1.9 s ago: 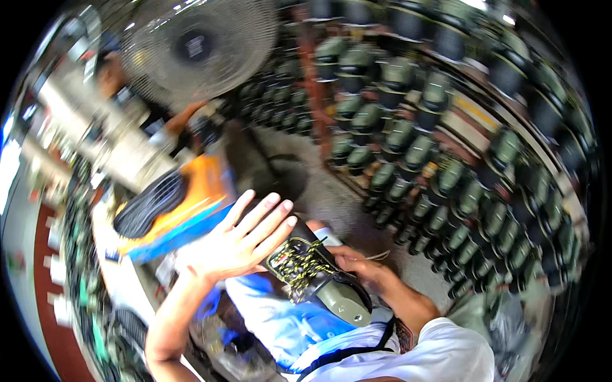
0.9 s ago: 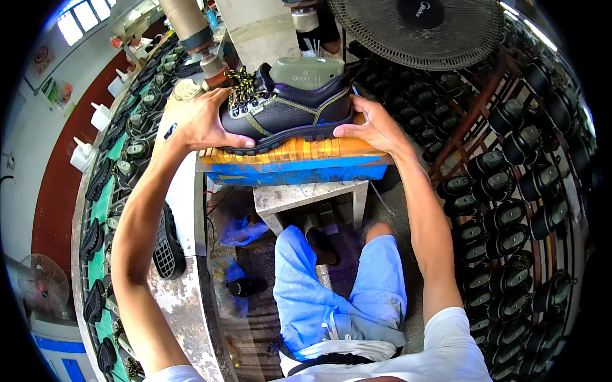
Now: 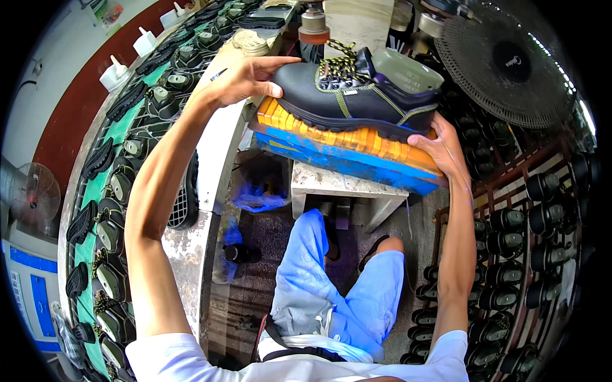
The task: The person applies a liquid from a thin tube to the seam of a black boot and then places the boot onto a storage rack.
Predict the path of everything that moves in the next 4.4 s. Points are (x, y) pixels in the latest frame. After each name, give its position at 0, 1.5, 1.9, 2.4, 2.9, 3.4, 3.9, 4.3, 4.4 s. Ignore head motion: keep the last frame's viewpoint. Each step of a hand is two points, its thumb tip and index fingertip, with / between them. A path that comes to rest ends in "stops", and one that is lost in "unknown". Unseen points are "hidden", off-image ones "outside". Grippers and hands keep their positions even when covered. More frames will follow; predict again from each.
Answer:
black boot with yellow laces on a green last: (354, 93) (354, 94) (355, 97) (349, 98) (356, 146) (399, 165) (351, 163) (341, 115) (344, 106)
blue-tipped applicator pen with thin tube: hidden hidden hidden hidden (418, 190) (420, 224) (383, 209) (366, 150) (384, 141)
orange and blue turntable block: (346, 153) (348, 152) (352, 152) (352, 152) (340, 184) (372, 175) (329, 187) (341, 153) (343, 146)
black rubber sole: (349, 122) (352, 122) (353, 124) (344, 125) (351, 177) (397, 190) (356, 151) (334, 131) (340, 122)
left hand: (281, 95)/(298, 58) (288, 104)/(296, 61) (286, 113)/(296, 60) (277, 115)/(289, 66) (332, 192)/(320, 159) (404, 244)/(416, 221) (311, 210)/(320, 204) (291, 151)/(258, 122) (301, 147)/(256, 109)
right hand: (406, 139)/(412, 108) (416, 122)/(413, 108) (415, 124)/(414, 109) (439, 135)/(438, 111) (428, 199)/(419, 186) (423, 224)/(413, 205) (391, 208)/(369, 188) (368, 152)/(356, 140) (387, 147)/(377, 134)

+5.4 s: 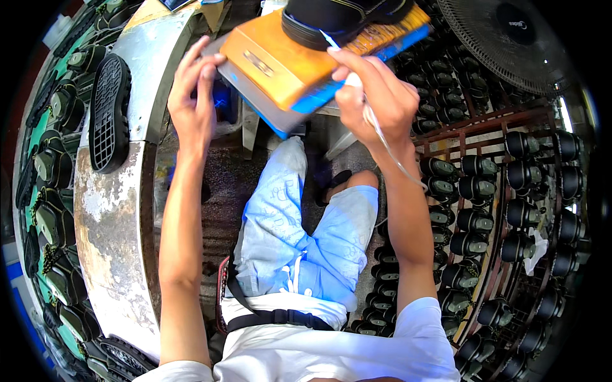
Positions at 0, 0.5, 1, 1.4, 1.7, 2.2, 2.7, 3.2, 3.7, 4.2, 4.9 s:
black boot with yellow laces on a green last: (339, 17) (366, 17) (365, 10) (349, 8) outside (394, 2) outside (455, 286) (505, 287) (512, 286) (512, 286)
black boot with yellow laces on a green last: hidden hidden hidden hidden hidden hidden hidden (474, 343) (474, 343) (474, 343) (399, 315)
blue-tipped applicator pen with thin tube: (348, 71) (378, 44) (450, 103) (497, 143) (408, 74) (434, 66) (454, 61) hidden hidden hidden hidden
orange and blue turntable block: (311, 69) (332, 55) (328, 63) (319, 61) (326, 50) (353, 66) (383, 72) stops
black rubber sole: (320, 40) (342, 20) (342, 36) (323, 33) (311, 35) (336, 25) (382, 26) (349, 7) stops
left hand: (215, 66)/(224, 55) (212, 24)/(220, 19) outside (218, 0)/outside (256, 106)/(255, 81) (367, 6)/outside outside (402, 268)/(455, 239) (498, 287)/(512, 267) (459, 365)/(490, 348) (390, 285)/(434, 294)
right hand: (354, 77)/(336, 51) (379, 54)/(373, 33) (448, 105)/(445, 87) (494, 141)/(489, 117) (384, 81)/(391, 60) (372, 44)/(396, 27) (413, 56)/(426, 39) (439, 275)/(416, 230) (476, 286)/(482, 268) (438, 301)/(443, 277) (400, 323)/(387, 299)

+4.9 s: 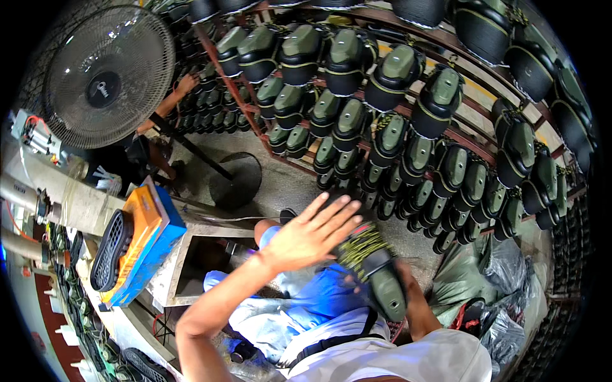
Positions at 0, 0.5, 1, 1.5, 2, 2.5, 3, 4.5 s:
black boot with yellow laces on a green last: (368, 263) (128, 294) (99, 246) (100, 247) (103, 250) (105, 248) (106, 243) (107, 244)
orange and blue turntable block: (143, 244) (143, 244) (143, 244) (143, 244) (139, 267) (146, 263) (146, 263) (153, 253)
black rubber sole: (111, 250) (111, 250) (122, 253) (124, 255) (122, 258) (123, 259) (124, 254) (122, 260)
left hand: (327, 264)/(356, 219) (150, 325)/(100, 317) (114, 286)/(78, 264) (116, 284)/(83, 263) (112, 297)/(88, 270) (113, 291)/(88, 275) (118, 275)/(90, 260) (105, 285)/(95, 272)
right hand: (392, 254)/(359, 258) (128, 216)/(125, 195) (135, 230)/(124, 203) (135, 228)/(124, 202) (137, 220)/(127, 199) (138, 220)/(131, 198) (138, 221)/(126, 200) (139, 218)/(130, 197)

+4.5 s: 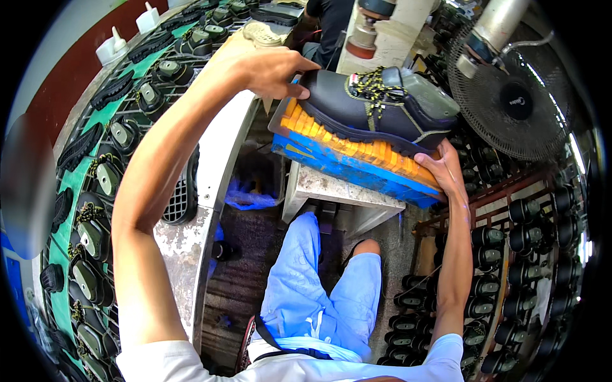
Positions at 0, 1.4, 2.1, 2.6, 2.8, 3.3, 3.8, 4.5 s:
black boot with yellow laces on a green last: (378, 107) (385, 105) (374, 105) (373, 108) (374, 128) (406, 167) (406, 164) (360, 150)
blue-tipped applicator pen with thin tube: hidden hidden hidden hidden (400, 218) (443, 252) (430, 238) (380, 207)
orange and blue turntable block: (354, 158) (347, 156) (347, 156) (358, 151) (365, 164) (360, 176) (368, 178) (337, 173)
black rubber sole: (368, 137) (375, 135) (368, 134) (365, 136) (371, 156) (403, 196) (397, 194) (352, 171)
left hand: (312, 98)/(315, 74) (307, 80)/(312, 61) (317, 63)/(323, 63) (316, 88)/(310, 77) (328, 136)/(315, 109) (403, 250)/(418, 226) (404, 249)/(418, 229) (301, 191)/(316, 184)
right hand: (415, 156)/(422, 132) (416, 150)/(418, 145) (467, 102)/(448, 91) (461, 198)/(458, 184) (416, 213)/(409, 206) (451, 253)/(439, 231) (429, 238)/(425, 223) (380, 209)/(371, 193)

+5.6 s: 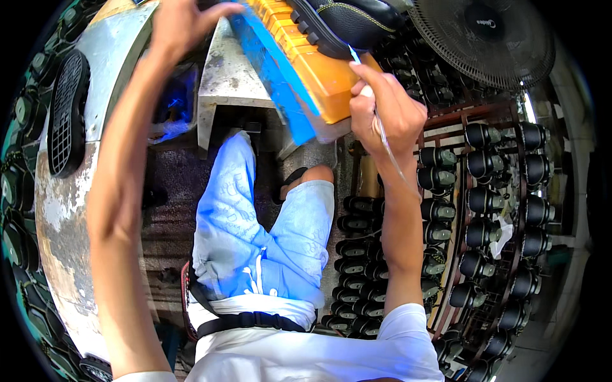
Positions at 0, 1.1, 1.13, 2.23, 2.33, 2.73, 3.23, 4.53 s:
black boot with yellow laces on a green last: (344, 21) (333, 18) (329, 19) (308, 12) (309, 13) (311, 1) outside (377, 292)
blue-tipped applicator pen with thin tube: (365, 81) (364, 54) (370, 59) (418, 96) (429, 102) (390, 99) (383, 47) hidden
orange and blue turntable block: (296, 76) (294, 54) (289, 55) (270, 59) (270, 59) (277, 54) (279, 60) (302, 53)
black rubber sole: (325, 38) (323, 26) (320, 26) (283, 35) (283, 36) (282, 27) (277, 26) outside
left hand: (245, 21)/outside (176, 17)/(190, 12) (175, 15)/(190, 10) (180, 0)/outside (180, 0)/outside (169, 43)/(175, 31) (308, 3)/outside (360, 295)/(395, 294)
right hand: (365, 92)/(357, 68) (362, 64)/(359, 42) (369, 68)/(366, 47) (419, 93)/(412, 80) (431, 100)/(425, 87) (392, 94)/(388, 61) (315, 47)/(363, 36) (359, 304)/(349, 269)

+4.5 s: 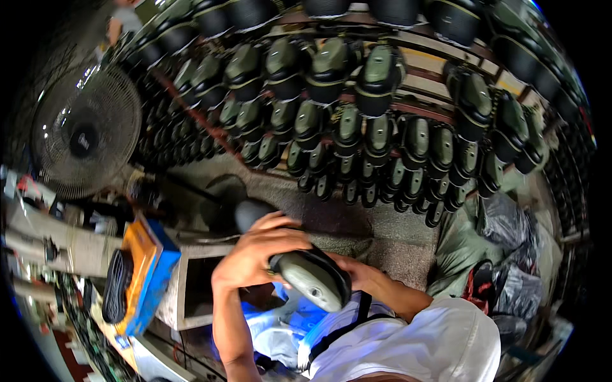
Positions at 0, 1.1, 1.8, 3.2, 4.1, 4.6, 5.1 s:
black boot with yellow laces on a green last: (298, 263) (439, 84) (439, 84) hidden hidden hidden hidden
black boot with yellow laces on a green last: (510, 124) (514, 125) (411, 311) (106, 276) (109, 284) (105, 270) (107, 270)
orange and blue turntable block: (145, 275) (145, 275) (145, 275) (145, 275) (140, 299) (145, 285) (145, 285)
black rubber sole: (117, 286) (117, 286) (117, 286) (130, 276) stops
left hand: (287, 287)/(305, 244) (437, 154)/(444, 126) (367, 261)/(380, 181) (121, 308)/(100, 298) (119, 320)/(100, 298) (128, 311)/(98, 294) (125, 305)/(101, 292)
right hand: (336, 262)/(304, 256) (509, 126)/(528, 118) (450, 318)/(470, 292) (134, 252)/(122, 233) (134, 250)/(123, 234) (137, 257)/(126, 242) (135, 254)/(122, 241)

